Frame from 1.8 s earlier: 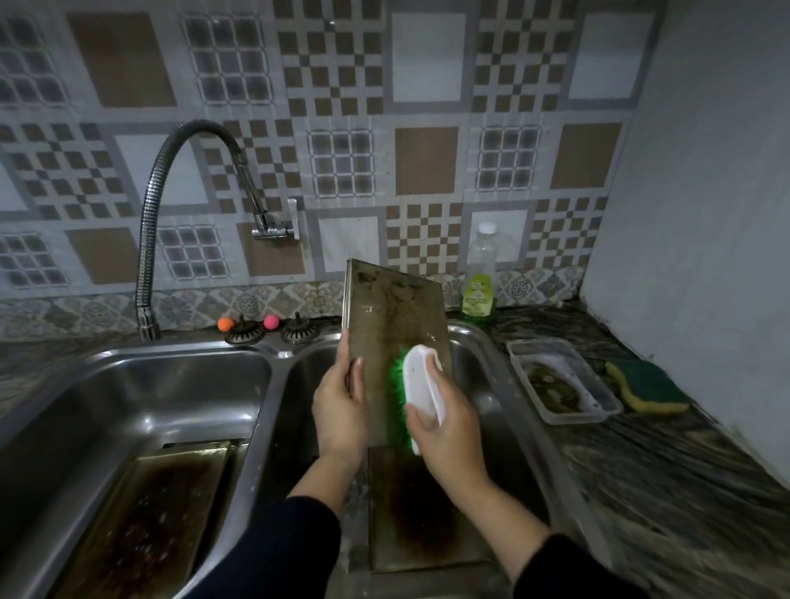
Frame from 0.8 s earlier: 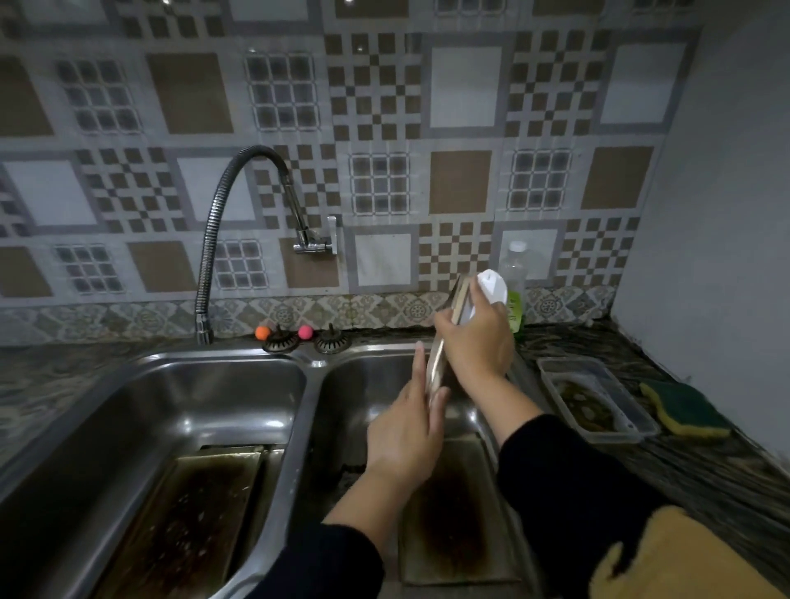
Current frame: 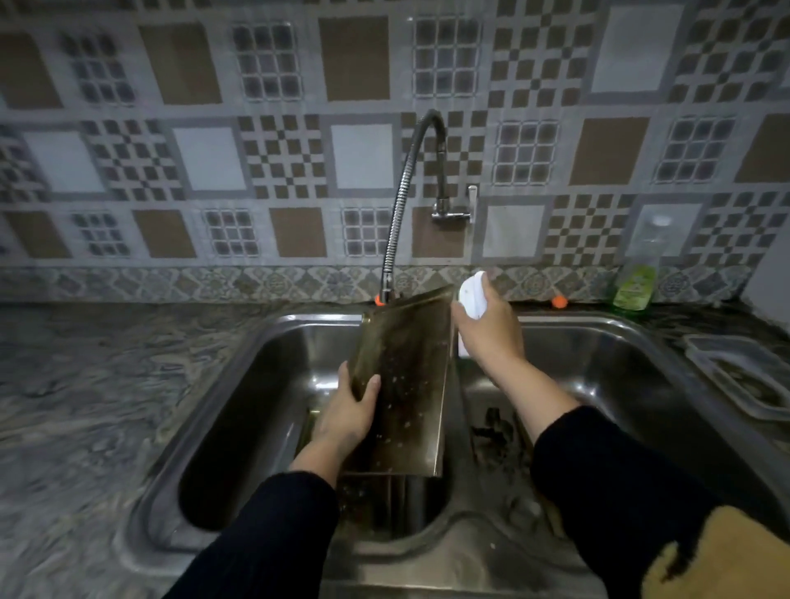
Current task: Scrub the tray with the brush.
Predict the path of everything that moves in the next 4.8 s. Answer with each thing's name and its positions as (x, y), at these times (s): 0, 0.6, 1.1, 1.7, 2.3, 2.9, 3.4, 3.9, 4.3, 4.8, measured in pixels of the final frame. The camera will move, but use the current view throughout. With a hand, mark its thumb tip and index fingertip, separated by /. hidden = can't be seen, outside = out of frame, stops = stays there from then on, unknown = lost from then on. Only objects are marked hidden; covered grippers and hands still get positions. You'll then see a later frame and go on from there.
white scrub brush with green bristles: (472, 304) (411, 370) (401, 388) (487, 384) (752, 354) (730, 365) (714, 327) (600, 384) (576, 373) (594, 378)
stained metal baking tray: (401, 385) (336, 460) (328, 471) (416, 447) stops
stained metal baking tray: (578, 479) (578, 479) (578, 479) (578, 479) (578, 479) (578, 472) (598, 445) (594, 389) (572, 363) (569, 354)
left hand: (376, 374)/(353, 356) (319, 461)/(282, 425) (311, 476)/(289, 451) (441, 402)/(442, 390) (557, 493)/(553, 478) (539, 476)/(535, 443) (558, 431)/(543, 395) (560, 384)/(548, 346) (540, 371)/(525, 326) (542, 366)/(527, 319)
right hand: (455, 300)/(482, 269) (403, 383)/(414, 332) (395, 404)/(400, 350) (479, 397)/(480, 345) (744, 364)/(741, 316) (722, 373)/(728, 333) (703, 334)/(711, 294) (595, 398)/(601, 346) (564, 390)/(579, 338) (580, 392)/(599, 341)

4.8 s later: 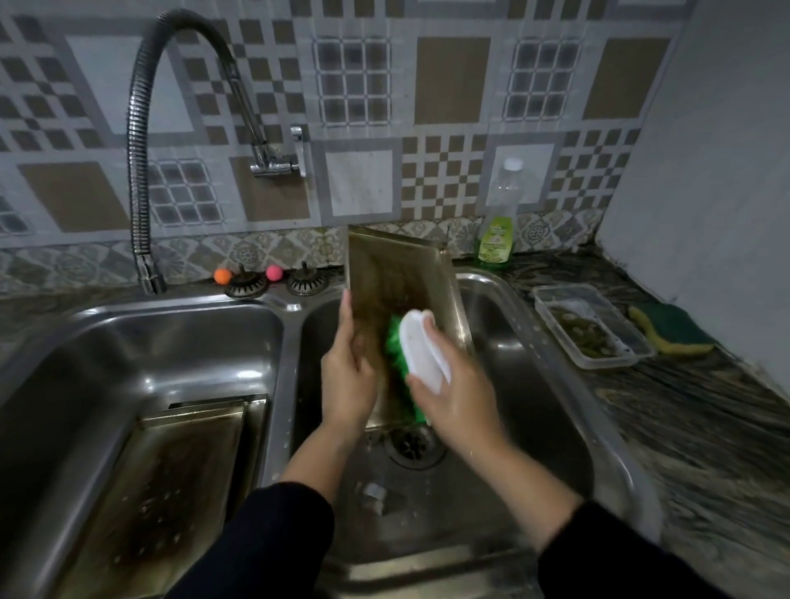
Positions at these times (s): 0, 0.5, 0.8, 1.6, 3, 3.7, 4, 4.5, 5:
white scrub brush with green bristles: (420, 356) (459, 355) (466, 264) (470, 224) (469, 249) (538, 209) (536, 218) (420, 196) (273, 315)
stained metal baking tray: (400, 329) (407, 321) (437, 337) (427, 359) (446, 328) (492, 315) (491, 277) (359, 341) (187, 434)
left hand: (368, 348)/(349, 294) (380, 342)/(363, 277) (398, 359)/(399, 294) (384, 331)/(355, 299) (398, 297)/(385, 257) (471, 308)/(470, 252) (483, 310)/(472, 260) (334, 316)/(313, 285) (155, 413)/(119, 382)
right hand: (406, 374)/(425, 313) (444, 362)/(469, 313) (430, 267)/(467, 226) (475, 249)/(488, 213) (460, 256)/(499, 200) (480, 216)/(518, 176) (494, 228)/(510, 203) (409, 216)/(409, 193) (253, 341)/(277, 269)

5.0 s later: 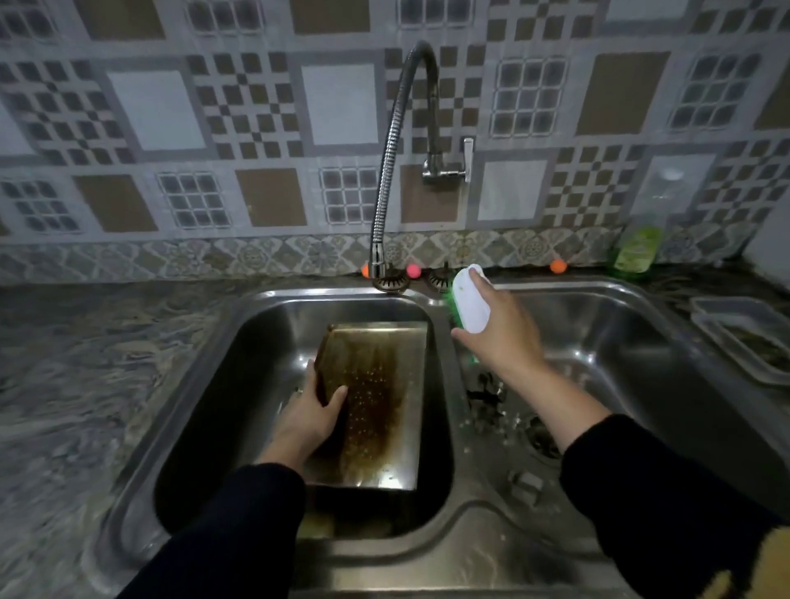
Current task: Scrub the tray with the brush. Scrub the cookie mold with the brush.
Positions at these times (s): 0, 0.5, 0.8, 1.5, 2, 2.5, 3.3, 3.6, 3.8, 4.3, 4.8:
white scrub brush with green bristles: (469, 304) (444, 350) (446, 357) (585, 374) (623, 390) (763, 328) (647, 338) (647, 319) (634, 330) (628, 349) (628, 346)
stained metal baking tray: (369, 405) (346, 452) (347, 455) (333, 453) stops
small metal cookie mold: (525, 488) (525, 488) (525, 488) (525, 488) (569, 422) (613, 355) (599, 346) (593, 338) (591, 336) (578, 330) (579, 325)
left hand: (344, 384)/(310, 355) (326, 442)/(291, 407) (321, 434)/(311, 431) (524, 445)/(516, 434) (547, 469)/(518, 457) (626, 368)/(589, 351) (610, 349)/(591, 349) (596, 343)/(596, 340) (591, 332)/(607, 342) (569, 318)/(583, 339) (572, 329)/(592, 332)
right hand: (451, 326)/(474, 263) (443, 371)/(446, 307) (441, 380)/(447, 317) (579, 396)/(580, 333) (625, 412)/(610, 352) (756, 334)/(748, 294) (653, 358)/(633, 304) (646, 337)/(643, 285) (632, 351)/(632, 294) (623, 367)/(620, 311) (635, 369)/(611, 312)

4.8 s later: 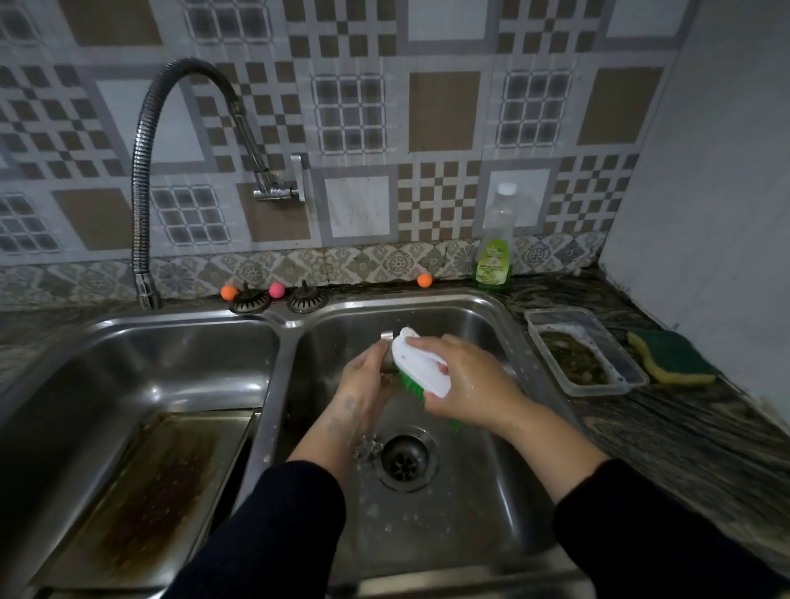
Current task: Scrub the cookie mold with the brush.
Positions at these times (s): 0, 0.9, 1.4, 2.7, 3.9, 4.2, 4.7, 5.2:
white scrub brush with green bristles: (420, 368) (423, 369) (326, 356) (391, 385) (424, 374) (432, 381) (433, 380) (443, 369)
small metal cookie mold: (388, 346) (360, 364) (264, 399) (182, 475) stops
small metal cookie mold: hidden hidden hidden (348, 412) (374, 369) (372, 363) (377, 360) (382, 363)
left hand: (390, 350)/(408, 352) (378, 366)/(361, 350) (276, 406)/(269, 379) (347, 415)/(346, 402) (389, 381)/(366, 355) (399, 370)/(371, 343) (401, 376)/(375, 341) (403, 382)/(382, 340)
right hand: (424, 391)/(406, 333) (427, 393)/(411, 337) (326, 380)/(321, 320) (384, 406)/(392, 350) (411, 374)/(420, 333) (418, 373)/(428, 335) (422, 373)/(431, 333) (429, 380)/(428, 329)

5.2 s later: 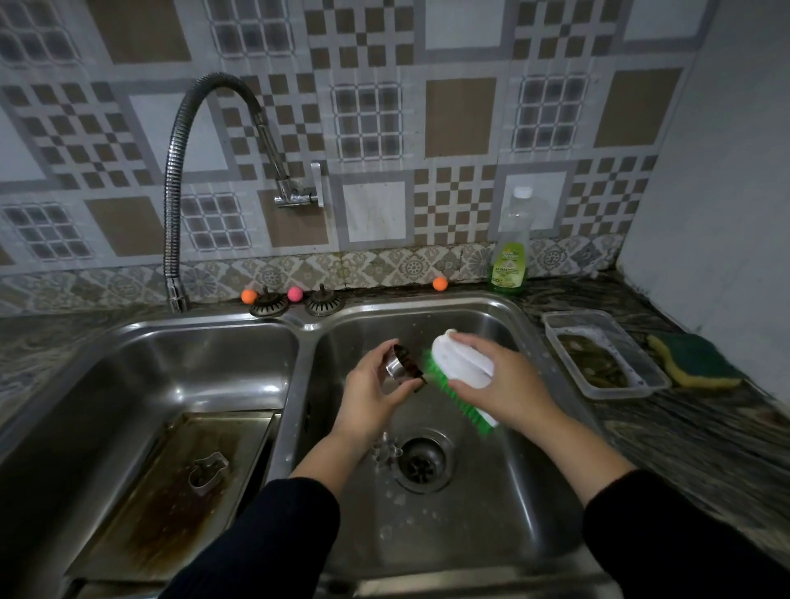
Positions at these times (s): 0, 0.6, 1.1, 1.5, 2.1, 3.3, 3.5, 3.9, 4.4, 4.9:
white scrub brush with green bristles: (462, 372) (452, 376) (444, 372) (428, 365) (321, 350) (340, 388) (379, 386) (437, 405) (483, 387) (484, 394)
small metal cookie mold: (401, 366) (413, 374) (407, 369) (391, 368) (278, 367) (214, 455) (205, 467) stops
left hand: (422, 384)/(401, 343) (432, 395)/(417, 349) (425, 390)/(407, 347) (413, 388)/(396, 347) (300, 388)/(287, 351) (256, 402)/(253, 382) (330, 377)/(327, 356) (387, 457)/(377, 429) (404, 443)/(401, 426) (416, 464)/(401, 426)
right hand: (448, 383)/(447, 332) (445, 394)/(430, 347) (431, 386)/(429, 338) (415, 369)/(422, 325) (308, 365)/(315, 320) (325, 390)/(336, 354) (355, 400)/(374, 353) (427, 422)/(431, 376) (475, 402)/(475, 352) (476, 411)/(477, 360)

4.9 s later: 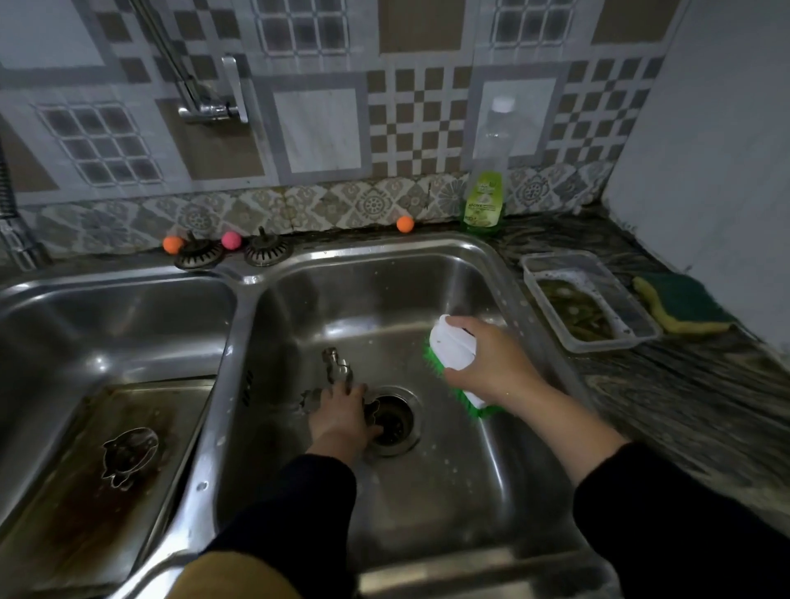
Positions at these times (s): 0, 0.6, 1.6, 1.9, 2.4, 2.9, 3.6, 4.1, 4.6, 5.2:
white scrub brush with green bristles: (453, 352) (545, 269) (415, 325) (389, 325) (359, 305) (348, 326) (302, 325) (277, 329) (274, 359) (337, 380)
small metal cookie mold: (365, 408) (390, 341) (376, 314) (351, 308) (327, 328) (301, 335) (266, 354) (126, 407) (111, 465) (72, 474)
left hand: (380, 426)/(364, 387) (411, 352)/(386, 332) (381, 305)/(404, 325) (359, 306)/(378, 311) (355, 339)/(332, 307) (331, 351)/(326, 299) (297, 371)/(292, 320) (168, 417)/(144, 370) (127, 496)/(128, 436) (238, 355)/(251, 343)
right hand: (444, 373)/(445, 313) (529, 278)/(548, 227) (402, 340)/(417, 280) (372, 337)/(390, 278) (346, 328)/(359, 261) (332, 348)/(346, 280) (288, 345)/(303, 281) (262, 350)/(280, 291) (259, 381)/(278, 323) (320, 411)/(346, 341)

